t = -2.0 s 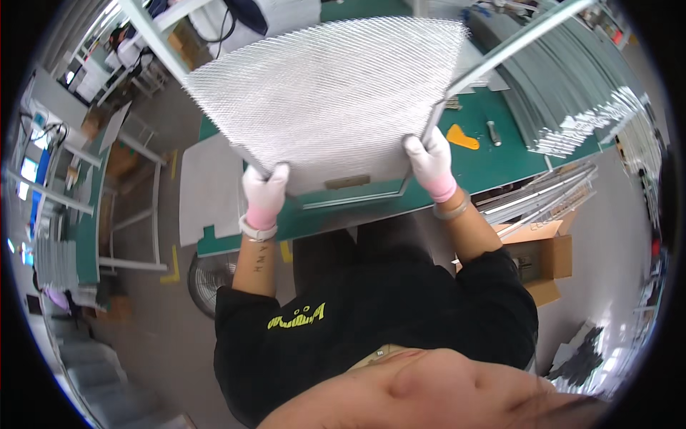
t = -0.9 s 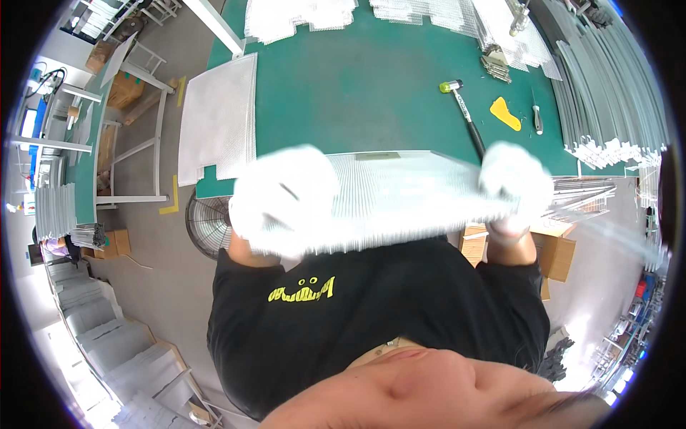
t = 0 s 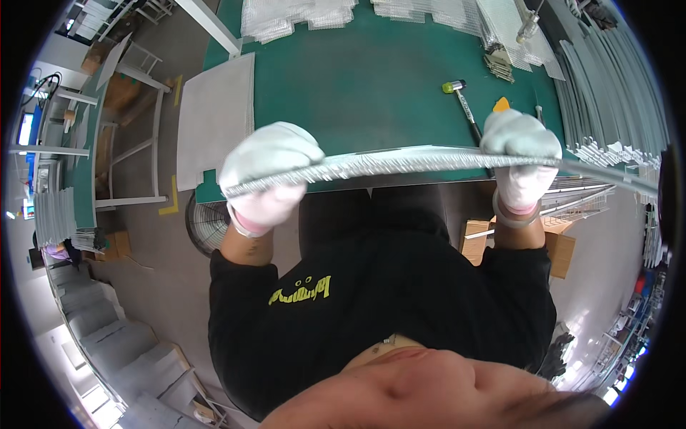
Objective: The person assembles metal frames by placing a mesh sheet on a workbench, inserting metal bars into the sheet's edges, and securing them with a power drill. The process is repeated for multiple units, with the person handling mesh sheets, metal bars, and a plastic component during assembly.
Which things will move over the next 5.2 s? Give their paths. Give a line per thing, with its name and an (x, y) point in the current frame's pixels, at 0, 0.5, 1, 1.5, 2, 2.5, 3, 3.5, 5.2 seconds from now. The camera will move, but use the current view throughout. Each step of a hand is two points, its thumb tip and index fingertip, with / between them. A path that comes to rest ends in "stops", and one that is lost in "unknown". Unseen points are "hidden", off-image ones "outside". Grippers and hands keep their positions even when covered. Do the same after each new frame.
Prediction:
metal-framed mesh filter panel: (397, 161) (402, 238) (399, 216) (389, 131) (394, 105) (382, 116) (361, 130) (360, 115) (283, 90)
left hand: (321, 198)/(321, 175) (344, 204)/(357, 180) (334, 208)/(347, 185) (300, 139)/(301, 121) (288, 98)/(284, 87) (295, 113)/(287, 92) (306, 110)/(274, 81) (304, 76)/(245, 64) (413, 81)/(465, 69)
right hand: (521, 157)/(502, 155) (493, 269)/(509, 246) (500, 226)/(513, 212) (505, 116)/(527, 77) (517, 82)/(505, 36) (506, 99)/(468, 66) (441, 91)/(387, 65) (430, 76)/(360, 45) (473, 134)/(477, 115)

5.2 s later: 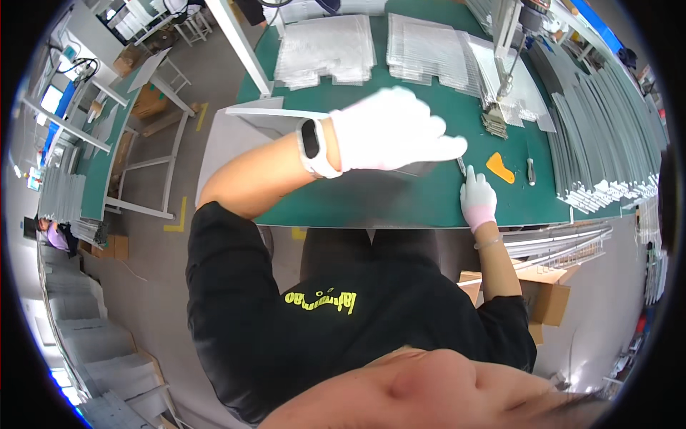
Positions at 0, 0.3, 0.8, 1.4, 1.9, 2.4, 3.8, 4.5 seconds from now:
metal-framed mesh filter panel: (316, 129) (338, 122) (347, 121) (348, 123) (347, 125) (352, 118) hidden (347, 127)
mallet with yellow-green tip: (464, 173) (477, 183) (551, 125) (516, 134) (470, 176) (472, 169) stops
orange power drill with gray feeder box: (532, 17) (532, 17) hidden hidden hidden hidden (408, 134) (509, 67)
left hand: (415, 133)/(455, 125) (437, 150)/(456, 118) (452, 126)/(444, 90) (451, 129)/(446, 93) (452, 141)/(454, 114) (450, 127)/(444, 123) (441, 153)/(437, 139) (450, 158)/(432, 158)
right hand: (471, 188)/(476, 171) (478, 203)/(478, 177) (557, 180)/(561, 134) (528, 190)/(526, 143) (483, 194)/(486, 163) outside (454, 23)/(446, 18) outside

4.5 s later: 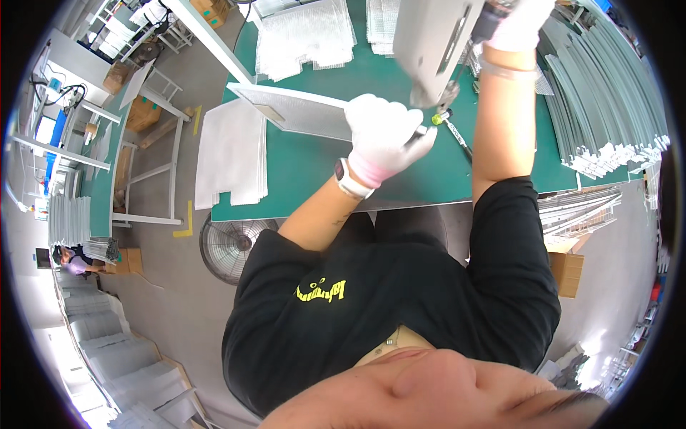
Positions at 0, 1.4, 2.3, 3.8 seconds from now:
metal-framed mesh filter panel: (319, 115) (410, 217) (441, 236) (423, 223)
orange power drill with gray feeder box: (477, 24) (426, 83) (440, 82) (428, 73)
left hand: (433, 130)/(413, 133) (392, 208)/(391, 185) (402, 222)/(404, 195) (401, 212)/(402, 184)
right hand: outside (484, 36)/(436, 17) (448, 107)/(389, 74) (452, 86)/(379, 55)

